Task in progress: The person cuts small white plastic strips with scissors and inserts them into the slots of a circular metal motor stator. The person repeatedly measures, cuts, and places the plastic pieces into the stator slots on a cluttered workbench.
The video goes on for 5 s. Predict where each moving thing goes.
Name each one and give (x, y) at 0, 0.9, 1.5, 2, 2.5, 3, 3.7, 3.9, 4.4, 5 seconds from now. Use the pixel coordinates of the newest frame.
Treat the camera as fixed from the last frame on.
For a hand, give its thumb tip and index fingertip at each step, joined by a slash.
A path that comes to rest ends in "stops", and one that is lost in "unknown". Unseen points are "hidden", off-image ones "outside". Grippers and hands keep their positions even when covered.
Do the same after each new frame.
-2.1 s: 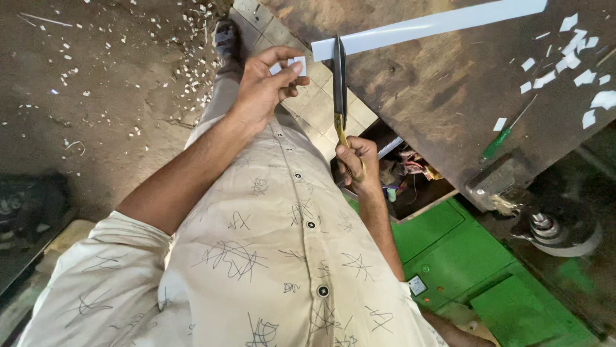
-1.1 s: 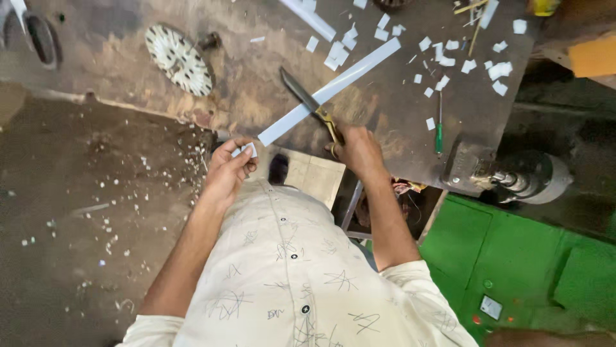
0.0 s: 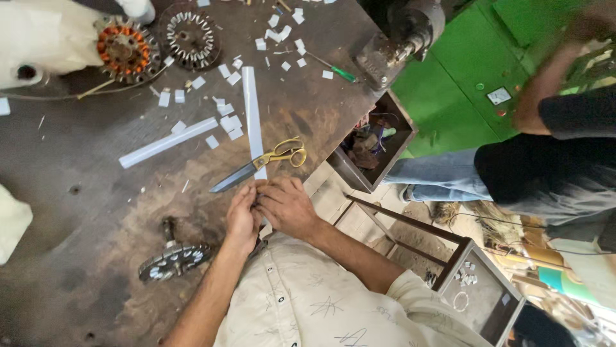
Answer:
brass-handled scissors: (262, 161) (262, 161) (262, 161) (262, 161) (262, 161) (262, 161) (262, 161) (262, 161) (284, 121) (294, 152)
long white plastic strip: (253, 122) (253, 122) (253, 122) (253, 122) (253, 122) (253, 122) (253, 122) (253, 122) (253, 122) (225, 105)
stack of small white plastic pieces: (289, 139) (356, 56) outside stops
stack of small white plastic pieces: hidden hidden hidden hidden hidden hidden (282, 174) (274, 178) (260, 187) (245, 172)
left hand: (252, 188)/(262, 180) (363, 51)/(365, 39) (322, 102)/(314, 78) (221, 182)/(137, 197) (236, 180)/(161, 198) (267, 159)/(218, 178) (281, 173)/(274, 169) (260, 182)/(236, 172) (258, 187)/(254, 184) (247, 174)/(243, 175)
right hand: (259, 206)/(257, 195) (353, 139)/(353, 134) (332, 116)/(329, 111) (269, 135)/(266, 131) (341, 60)/(338, 54) outside (280, 157)/(267, 152) (274, 107)/(252, 103) (298, 129)/(311, 128) (308, 159)/(321, 154)

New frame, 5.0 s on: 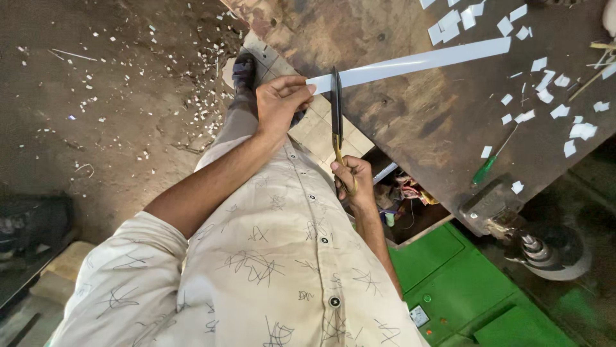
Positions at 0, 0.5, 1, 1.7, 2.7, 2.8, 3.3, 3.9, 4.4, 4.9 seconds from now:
brass-handled scissors: (338, 143) (341, 168) (326, 149) (342, 142) (335, 147) (335, 149) (339, 165) (330, 149) (330, 148) (344, 141)
right hand: (332, 163)/(338, 178) (350, 193)/(344, 198) (329, 171)/(330, 180) (334, 168)/(339, 178) (331, 169)/(337, 181) (333, 171)/(338, 183) (348, 188)/(344, 194) (332, 173)/(335, 181) (325, 174)/(336, 183) (338, 167)/(345, 177)

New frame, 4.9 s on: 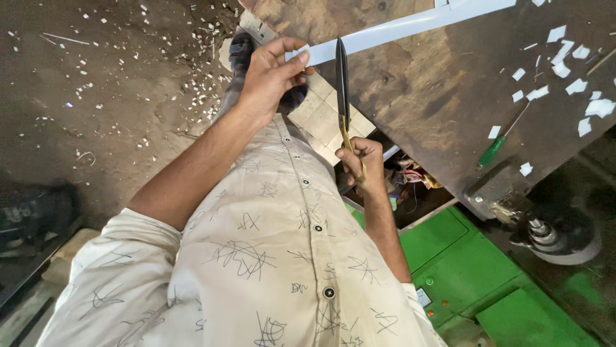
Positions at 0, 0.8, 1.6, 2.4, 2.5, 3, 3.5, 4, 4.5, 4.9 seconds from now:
brass-handled scissors: (344, 120) (340, 123) (336, 123) (333, 121) (333, 121) (336, 125) (342, 145) (333, 135) (378, 152) (445, 101)
long white plastic strip: (412, 25) (411, 24) (394, 31) (395, 31) (395, 31) (398, 27) (399, 22) (398, 26) (404, 30) (424, 76)
stack of small white plastic pieces: (295, 55) (303, 78) (275, 72) (280, 67) (280, 68) (283, 69) (281, 65) (280, 60) (282, 65) (322, 112)
left hand: (305, 55)/(307, 51) (300, 75)/(314, 64) (282, 69)/(282, 61) (291, 63)/(289, 58) (290, 65)/(288, 58) (303, 63)/(300, 54) (303, 59)/(301, 50) (300, 56)/(299, 45) (303, 57)/(300, 51) (344, 117)/(347, 99)
right hand: (336, 149)/(344, 160) (337, 148)/(344, 162) (334, 148)/(340, 162) (331, 145)/(339, 159) (330, 145)/(340, 160) (335, 150)/(342, 165) (348, 167)/(346, 176) (340, 161)/(337, 169) (355, 174)/(364, 169) (433, 81)/(449, 78)

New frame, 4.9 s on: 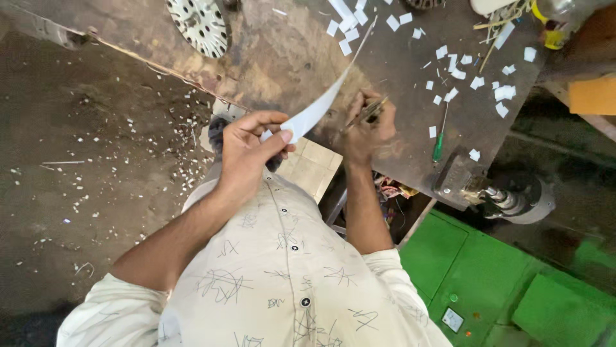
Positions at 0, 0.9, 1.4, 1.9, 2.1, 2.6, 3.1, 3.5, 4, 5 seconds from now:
brass-handled scissors: (371, 109) (444, 103) (416, 100) (403, 96) (369, 139) (299, 156) (296, 154) (310, 147) (309, 151) (305, 154)
long white plastic strip: (335, 91) (398, 97) (385, 96) (358, 86) (342, 89) (351, 74) (350, 73) (350, 71) (353, 72) (326, 81)
stack of small white plastic pieces: (268, 136) (267, 118) (253, 112) (253, 110) (255, 109) (255, 106) (255, 105) (272, 103) (267, 125) (242, 114)
left hand: (286, 136)/(285, 122) (272, 118)/(277, 108) (270, 110)/(272, 98) (272, 106)/(273, 100) (274, 104)/(272, 98) (272, 100)/(272, 94) (272, 100)/(272, 92) (278, 103)/(275, 100) (268, 125)/(272, 87) (253, 111)/(250, 102)
right hand: (355, 97)/(367, 92) (381, 89)/(384, 93) (372, 93)/(373, 100) (398, 106)/(379, 114) (381, 162)/(357, 169) (308, 175)/(307, 187) (294, 179)/(305, 186) (305, 173)/(311, 183) stops

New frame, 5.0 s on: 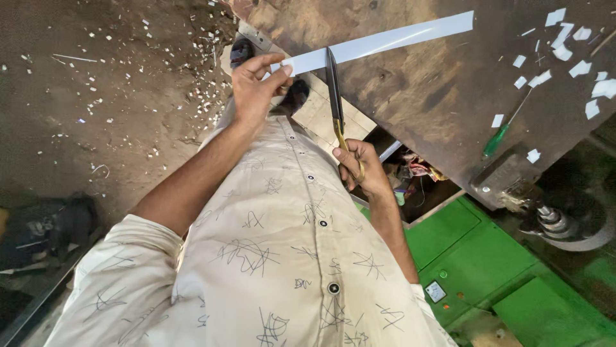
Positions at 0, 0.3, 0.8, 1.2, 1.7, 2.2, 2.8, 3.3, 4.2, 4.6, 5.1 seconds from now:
brass-handled scissors: (338, 127) (339, 133) (322, 140) (312, 122) (313, 122) (322, 122) (322, 121) (325, 145) (307, 121) (334, 114) (321, 118)
long white plastic strip: (379, 41) (378, 36) (375, 33) (373, 27) (370, 27) (366, 51) (366, 46) (365, 35) (363, 34) (373, 34) (361, 34)
left hand: (287, 68)/(284, 57) (287, 65)/(285, 58) (285, 61)/(284, 55) (283, 59)/(282, 53) (282, 59)/(282, 55) (270, 70)/(267, 62) (284, 69)/(282, 58) (282, 65)/(283, 59) (283, 66)/(282, 60) (282, 67)/(277, 58) (288, 66)/(283, 57)
right hand: (334, 150)/(340, 163) (337, 156)/(341, 169) (330, 162)/(331, 171) (312, 146)/(319, 157) (308, 149)/(320, 158) (320, 146)/(328, 158) (318, 145)/(324, 156) (336, 166)/(336, 175) (302, 150)/(316, 158) (326, 139)/(334, 150) (315, 143)/(323, 153)

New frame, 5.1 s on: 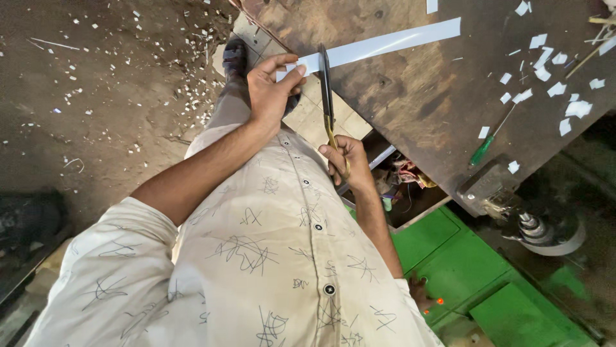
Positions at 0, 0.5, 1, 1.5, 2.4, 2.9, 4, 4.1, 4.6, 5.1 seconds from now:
brass-handled scissors: (328, 123) (337, 147) (323, 128) (323, 126) hidden hidden (327, 53) (329, 55) (340, 86) (329, 70)
long white plastic strip: (377, 45) (380, 45) (384, 46) (386, 47) (396, 2) outside outside stops
stack of small white plastic pieces: (285, 72) (285, 73) (286, 72) (287, 74) hidden hidden outside outside outside outside
right hand: (321, 147)/(328, 158) (346, 170)/(342, 179) (326, 151)/(329, 163) (315, 157)/(327, 164) unknown

